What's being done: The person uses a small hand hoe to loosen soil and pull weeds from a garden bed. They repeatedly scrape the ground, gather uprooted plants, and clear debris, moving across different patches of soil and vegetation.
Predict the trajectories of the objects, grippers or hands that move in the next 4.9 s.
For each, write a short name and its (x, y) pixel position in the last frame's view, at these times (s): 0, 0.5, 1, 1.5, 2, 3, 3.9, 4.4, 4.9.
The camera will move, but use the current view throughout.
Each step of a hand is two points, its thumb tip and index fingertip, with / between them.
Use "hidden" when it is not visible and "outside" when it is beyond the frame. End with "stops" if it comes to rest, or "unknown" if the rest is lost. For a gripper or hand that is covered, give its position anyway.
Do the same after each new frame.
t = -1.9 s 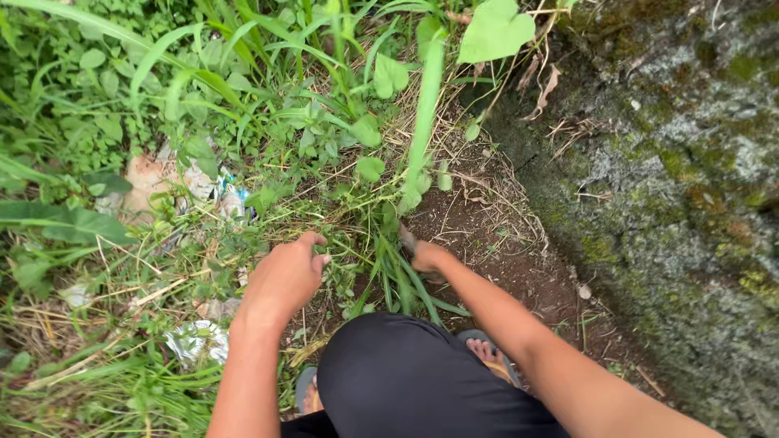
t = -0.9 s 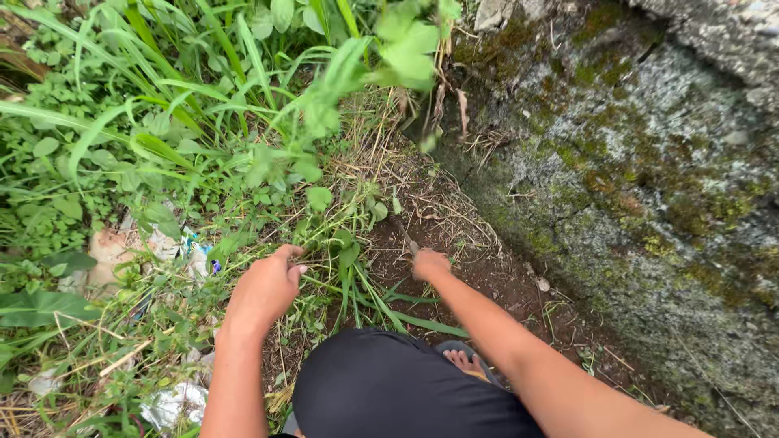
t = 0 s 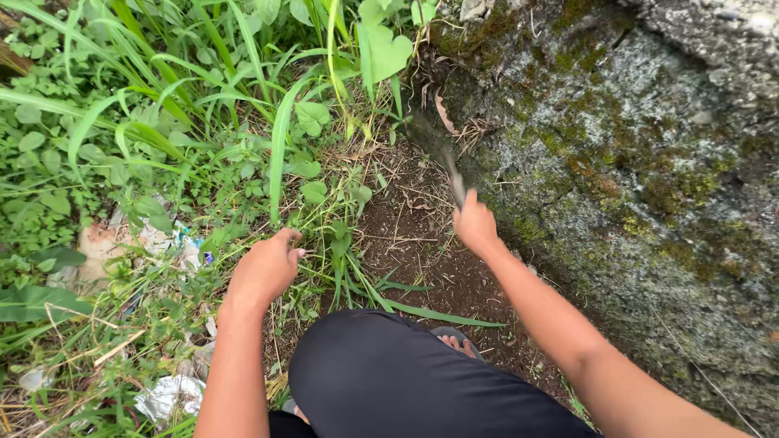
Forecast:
machete with a dark handle: (452, 170) (443, 198) (427, 66) (445, 98) (387, 179) (400, 236) (367, 138) (284, 213) (296, 171)
left hand: (298, 250)/(295, 237) (293, 253)/(291, 238) (298, 265)/(293, 253) (292, 271)/(288, 258) (286, 272)/(282, 259) (265, 291)/(259, 275) (161, 280)/(157, 283) (252, 330)/(256, 326) (291, 329)/(281, 324)
right hand: (458, 212)/(472, 194) (450, 234)/(460, 227) (423, 100)/(448, 75) (461, 146)/(471, 128) (405, 187)/(411, 183) (430, 260)/(431, 249) (420, 200)/(433, 196) (342, 212)/(349, 210) (355, 192)/(359, 192)

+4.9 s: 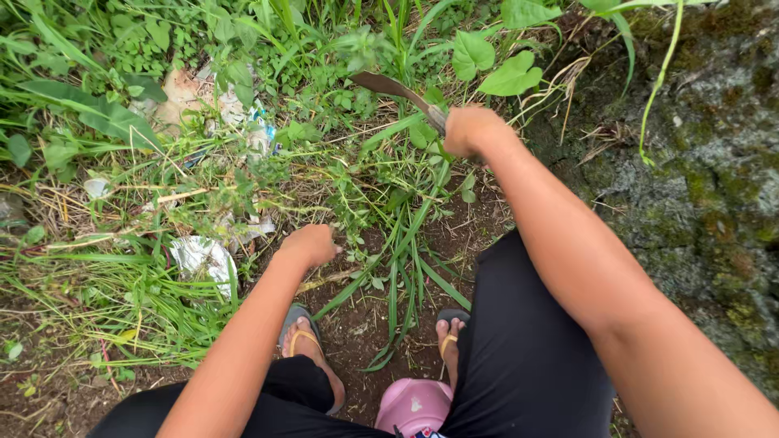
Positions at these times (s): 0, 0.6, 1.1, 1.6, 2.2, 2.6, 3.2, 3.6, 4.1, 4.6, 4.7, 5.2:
machete with a dark handle: (411, 97) (361, 36) (414, 154) (408, 34) (392, 12) (430, 151) (421, 145) (408, 8) (430, 151) (473, 5) (418, 139) (421, 145)
left hand: (335, 250)/(327, 241) (287, 236)/(281, 217) (289, 246)/(288, 228) (281, 236)/(282, 218) (282, 229)/(281, 208) (261, 221)/(261, 201) (257, 227)/(257, 205) (260, 222)/(259, 198) (260, 220)/(259, 199) (252, 218)/(252, 196) (250, 211)/(248, 189) (262, 217)/(262, 194)
right hand: (461, 146)/(462, 148) (392, 90)/(400, 57) (446, 188)/(447, 181) (404, 93)/(424, 70) (407, 60)/(419, 17) (461, 163)/(454, 156) (439, 161)/(445, 155) (421, 52)/(432, 33) (454, 161)/(456, 154) (440, 42)/(459, 33) (445, 153)/(451, 150) outside

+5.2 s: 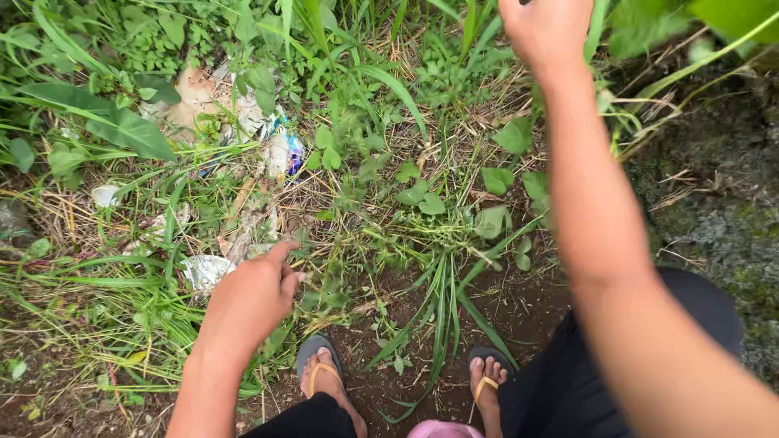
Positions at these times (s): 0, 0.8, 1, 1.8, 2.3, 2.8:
machete with a dark handle: (460, 168) (464, 177) (465, 179) (458, 186) (515, 39) (471, 78)
left hand: (295, 278)/(294, 248) (292, 274)/(291, 243) (285, 276)/(283, 243) (291, 265)/(287, 231) (295, 267)/(296, 236) (291, 275)/(286, 244)
right hand: (508, 9)/outside (523, 23)/(550, 4) (501, 191)/(507, 183) (496, 217)/(500, 204) (496, 112)/(518, 91) (535, 127)/(546, 108)

